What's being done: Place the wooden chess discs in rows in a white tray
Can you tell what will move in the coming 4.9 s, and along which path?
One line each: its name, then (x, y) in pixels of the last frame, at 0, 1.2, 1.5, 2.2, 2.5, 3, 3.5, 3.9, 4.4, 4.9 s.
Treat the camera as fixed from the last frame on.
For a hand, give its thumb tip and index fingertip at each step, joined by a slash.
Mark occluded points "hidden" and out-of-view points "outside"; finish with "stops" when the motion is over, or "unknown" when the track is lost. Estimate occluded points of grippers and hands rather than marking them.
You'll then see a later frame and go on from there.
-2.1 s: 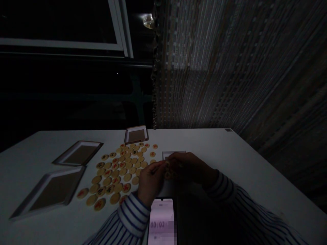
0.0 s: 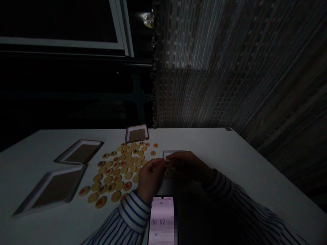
wooden chess disc with dark character: (168, 164) (173, 159) (184, 160) (182, 164) (182, 164) stops
left hand: (166, 162)/(165, 161) (169, 169)/(169, 159) (171, 177)/(171, 163) (169, 177)/(170, 165) stops
right hand: (171, 165)/(166, 161) (175, 166)/(174, 160) (186, 163)/(182, 159) (187, 165)/(187, 164) (187, 165)/(187, 164) (188, 166)/(187, 166) stops

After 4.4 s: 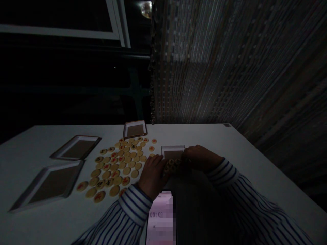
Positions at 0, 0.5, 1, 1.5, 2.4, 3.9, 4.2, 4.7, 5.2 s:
left hand: (168, 172)/(169, 161) (168, 172)/(169, 161) (169, 172)/(169, 161) (168, 172)/(169, 161) (168, 172)/(169, 161) (139, 164)/(141, 161) (97, 166)/(100, 162) (85, 174)/(89, 171) (98, 184)/(98, 172)
right hand: (188, 162)/(185, 160) (188, 162)/(187, 162) (187, 162)/(187, 161) (185, 162)/(183, 161) (185, 160)/(183, 159) (181, 151)/(176, 149) (175, 145)/(171, 141) (135, 155)/(135, 151) (107, 174)/(108, 172)

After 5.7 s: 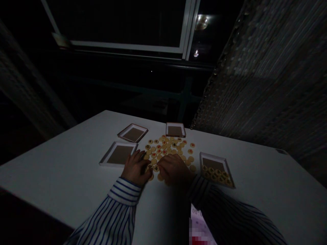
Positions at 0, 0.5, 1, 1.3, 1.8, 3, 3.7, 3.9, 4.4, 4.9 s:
wooden chess disc with black character: (150, 167) (150, 167) (151, 166) (150, 167) (151, 163) (159, 162) (182, 161) (189, 158) (205, 153) (203, 160)
left hand: (150, 169)/(150, 162) (150, 168)/(150, 163) (151, 169)/(150, 163) (150, 170)/(150, 163) (151, 167)/(151, 159) (160, 165)/(160, 158) (182, 164)/(181, 157) (189, 162)/(188, 155) (206, 157)/(204, 150) (206, 164)/(202, 158)
right hand: (160, 168)/(159, 167) (160, 168)/(159, 167) (160, 168)/(159, 167) (161, 168)/(159, 167) (161, 167)/(159, 166) (181, 153)/(177, 151) (207, 152)/(202, 149) (212, 151)/(206, 148) (221, 149)/(214, 145) (220, 150)/(213, 147)

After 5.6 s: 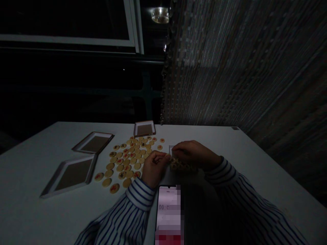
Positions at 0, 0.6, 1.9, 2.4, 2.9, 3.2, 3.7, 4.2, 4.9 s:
wooden chess disc with black character: (169, 158) (170, 154) (188, 149) (189, 153) (189, 155) stops
left hand: (170, 156)/(166, 156) (168, 154)/(167, 153) (175, 169)/(178, 165) stops
right hand: (177, 154)/(172, 152) (171, 159)/(168, 153) (189, 150)/(188, 149) (191, 155)/(189, 154) stops

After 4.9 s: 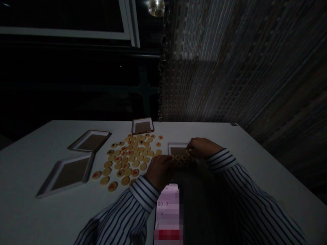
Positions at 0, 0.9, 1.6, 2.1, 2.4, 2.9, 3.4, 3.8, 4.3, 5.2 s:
wooden chess disc with red character: hidden (154, 171) hidden hidden hidden (140, 153) (140, 155) (139, 157) (141, 164) (141, 166)
left hand: (174, 167)/(176, 163) (133, 151)/(134, 148) (131, 156)/(134, 153) (133, 157)/(135, 153) (133, 157)/(136, 153) (135, 159)/(137, 150) (141, 158)/(141, 152) (140, 160)/(141, 154) (142, 166)/(145, 160) (141, 169)/(143, 166)
right hand: (192, 152)/(188, 149) (173, 148)/(174, 149) (142, 168)/(141, 166) (144, 171)/(143, 171) (144, 168)/(143, 170) (141, 155)/(140, 152) (141, 153)/(141, 151) (146, 148)/(146, 147) (151, 150)/(149, 149) (149, 160)/(147, 159)

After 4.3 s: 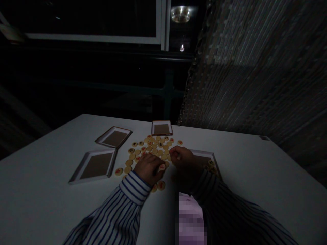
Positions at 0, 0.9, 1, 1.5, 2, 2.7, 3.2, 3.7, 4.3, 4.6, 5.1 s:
wooden chess disc with black character: hidden hidden hidden hidden hidden (164, 155) (164, 156) (164, 155) (169, 162) (169, 165) (169, 165)
left hand: (162, 170)/(164, 164) (160, 174)/(163, 170) (161, 174)/(163, 170) (159, 165)/(160, 164) (159, 164)/(161, 162) (163, 162)/(163, 153) (164, 160)/(163, 153) (162, 158)/(164, 150) (152, 150)/(152, 146) (151, 150)/(151, 146) (153, 151)/(154, 147)
right hand: (172, 155)/(169, 154) (169, 165)/(167, 164) (169, 166)/(166, 164) (168, 168)/(167, 167) (169, 168)/(168, 167) (166, 158)/(164, 156) (167, 155)/(165, 154) (166, 159)/(163, 152) (169, 165)/(169, 159) (170, 169)/(169, 162) (173, 154)/(172, 151)

